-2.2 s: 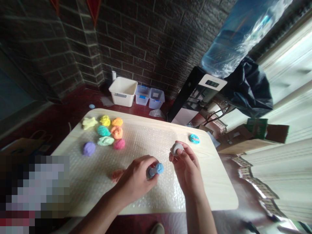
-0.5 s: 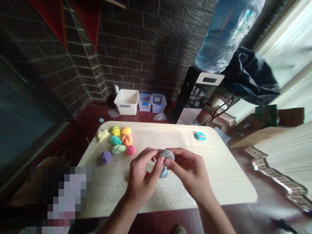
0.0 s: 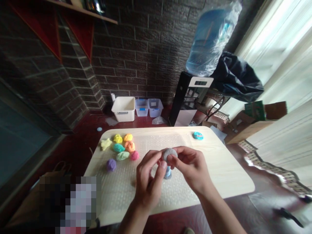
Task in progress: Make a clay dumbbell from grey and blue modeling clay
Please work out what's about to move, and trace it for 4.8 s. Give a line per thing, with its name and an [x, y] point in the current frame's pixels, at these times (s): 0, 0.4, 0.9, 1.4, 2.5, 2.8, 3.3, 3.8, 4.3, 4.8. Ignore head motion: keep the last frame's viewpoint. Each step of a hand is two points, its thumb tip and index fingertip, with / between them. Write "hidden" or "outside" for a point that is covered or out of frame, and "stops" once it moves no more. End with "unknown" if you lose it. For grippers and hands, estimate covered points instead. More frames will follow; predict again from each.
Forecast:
grey clay disc: [170, 155] [157, 165] [148, 173] [148, 176] [134, 164] [137, 163] [139, 164] [142, 165] hidden hidden
blue clay rod with grey end: [168, 173] [168, 173] [168, 173] hidden [165, 177] [163, 176] [165, 183] [165, 183] [172, 179] [175, 180]
left hand: [166, 161]/[172, 156] [140, 149]/[156, 148] [131, 149]/[165, 145] [129, 149]/[165, 145] [128, 148]/[137, 145] [131, 147]/[139, 145] [133, 148]/[142, 146] [137, 147]/[145, 146] [172, 189]/[173, 181] [172, 182]/[174, 184]
right hand: [169, 158]/[169, 157] [155, 168]/[158, 167] [147, 174]/[153, 168] [146, 178]/[150, 170] [168, 183]/[168, 180] [166, 181]/[164, 175] [175, 195]/[172, 176] [175, 196]/[172, 175] [180, 189]/[178, 174] [181, 187]/[178, 174]

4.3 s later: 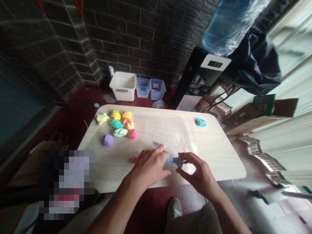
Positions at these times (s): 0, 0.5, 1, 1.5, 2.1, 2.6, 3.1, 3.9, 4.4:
blue clay rod with grey end: [171, 160] [173, 161] [169, 161] [164, 167] stops
left hand: [170, 169]/[172, 162] [170, 162]/[172, 164] [168, 146]/[170, 142] [145, 126]/[166, 123] [144, 125]/[163, 123] [143, 127]/[170, 125] [142, 125]/[170, 121] [141, 125]/[168, 121] [144, 125]/[171, 122]
right hand: [177, 169]/[177, 156] [179, 168]/[177, 156] [177, 167]/[175, 154] [183, 142]/[183, 131] [177, 154]/[177, 141] [153, 149]/[154, 146] [155, 146]/[157, 144] [155, 147]/[155, 141] [154, 146]/[155, 141]

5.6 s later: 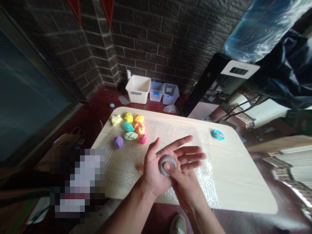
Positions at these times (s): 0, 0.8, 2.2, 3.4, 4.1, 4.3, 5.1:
grey clay disc: [167, 166] [167, 167] [166, 164] [172, 161] [172, 162] stops
left hand: [160, 136]/[194, 138] [159, 135]/[191, 137] [157, 134]/[184, 134] [167, 137]/[187, 139] [159, 135]/[190, 137] [160, 135]/[189, 137] [162, 135]/[189, 139]
right hand: [165, 165]/[167, 151] [165, 164]/[167, 153] [168, 160]/[169, 152] [171, 160]/[177, 147] [168, 160]/[169, 158] [168, 159]/[167, 158] [171, 157]/[168, 158]

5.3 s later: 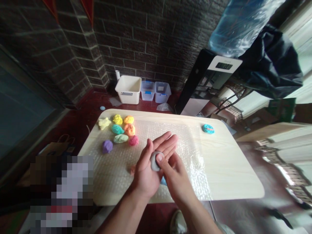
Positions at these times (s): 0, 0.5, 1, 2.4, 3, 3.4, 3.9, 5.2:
grey clay disc: [157, 161] [164, 158] [166, 157] [163, 156] [156, 152] [163, 159] [162, 160] [174, 149]
left hand: [149, 137]/[171, 134] [147, 136]/[165, 129] [164, 136]/[179, 138] [156, 135]/[175, 136] [146, 132]/[163, 131] [151, 134]/[178, 140] [157, 137]/[182, 142] [175, 145]/[173, 139]
right hand: [158, 155]/[156, 153] [163, 156]/[161, 158] [163, 155]/[174, 135] [165, 151]/[161, 151] [162, 153]/[160, 154] [160, 156]/[160, 166] [158, 159]/[172, 167] [174, 147]/[176, 149]

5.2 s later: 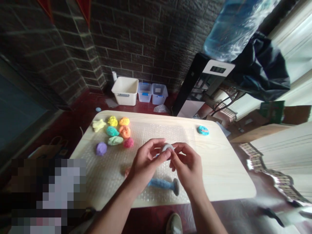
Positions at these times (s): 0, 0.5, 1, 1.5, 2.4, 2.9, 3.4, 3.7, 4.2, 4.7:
grey clay disc: [167, 150] [166, 156] [153, 158] [158, 159] [153, 156] [159, 159] stops
left hand: [168, 146]/[167, 140] [162, 143]/[169, 143] [151, 137]/[161, 151] [156, 140]/[168, 148] [147, 136]/[162, 135] [156, 139]/[172, 143] [153, 138]/[164, 152] [155, 138]/[164, 151] [156, 139]/[166, 150] [157, 139]/[164, 148]
right hand: [168, 149]/[169, 151] [164, 155]/[171, 161] [153, 158]/[165, 156] [153, 158]/[157, 157] [154, 155]/[158, 156] [157, 159]/[162, 156] [151, 162]/[165, 142] [151, 160]/[163, 144] [152, 160]/[164, 145] [156, 155]/[163, 149]

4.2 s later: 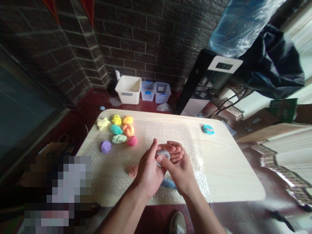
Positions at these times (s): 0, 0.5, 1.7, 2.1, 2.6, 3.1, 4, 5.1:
left hand: [160, 138]/[170, 149] [161, 138]/[169, 147] [154, 137]/[163, 141] [159, 140]/[171, 143] [163, 141]/[171, 146] [163, 143]/[170, 148] [162, 143]/[169, 146] [166, 144]/[173, 150]
right hand: [157, 160]/[168, 145] [160, 154]/[167, 148] [158, 154]/[158, 155] [166, 158]/[158, 147] [157, 157]/[174, 139] [160, 154]/[167, 143] [162, 151]/[164, 148] [161, 157]/[164, 147]

